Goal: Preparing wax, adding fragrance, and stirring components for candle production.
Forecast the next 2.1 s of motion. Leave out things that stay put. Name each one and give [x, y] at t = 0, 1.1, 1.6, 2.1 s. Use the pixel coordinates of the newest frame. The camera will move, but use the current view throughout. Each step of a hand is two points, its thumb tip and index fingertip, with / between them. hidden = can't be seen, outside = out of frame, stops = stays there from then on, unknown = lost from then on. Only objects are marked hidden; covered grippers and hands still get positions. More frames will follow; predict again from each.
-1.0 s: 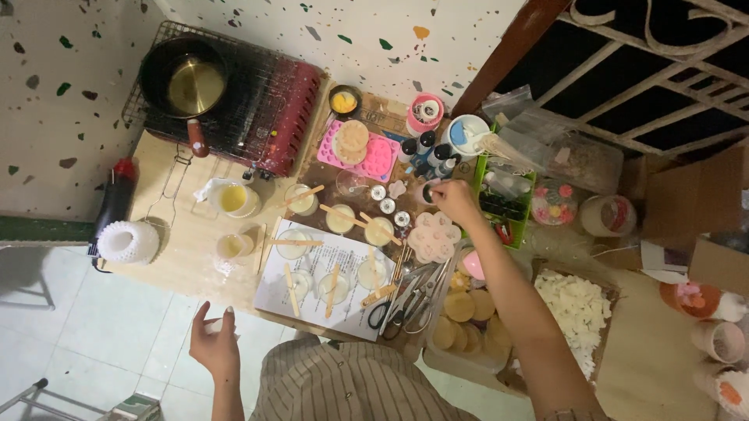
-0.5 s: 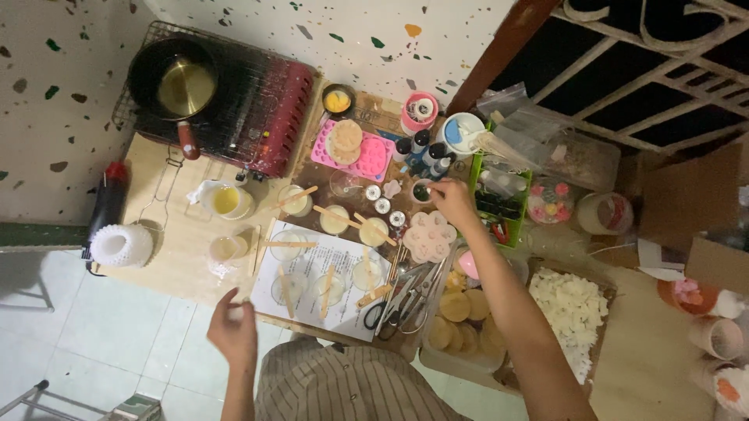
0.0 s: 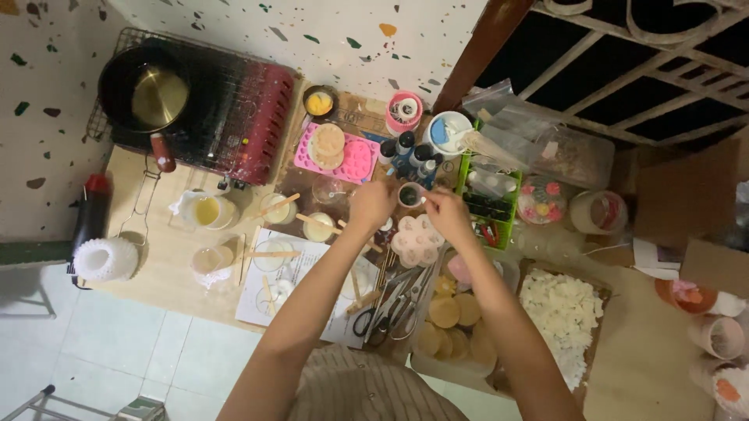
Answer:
small thin stirring stick: [421, 199] [406, 197] [410, 197] [424, 191]
left hand: [396, 188]/[392, 185] [391, 201]/[383, 198] [393, 202]/[382, 197] [389, 191]/[380, 192]
right hand: [425, 200]/[423, 194] [411, 200]/[407, 196] [415, 201]/[412, 196] [428, 190]/[426, 185]

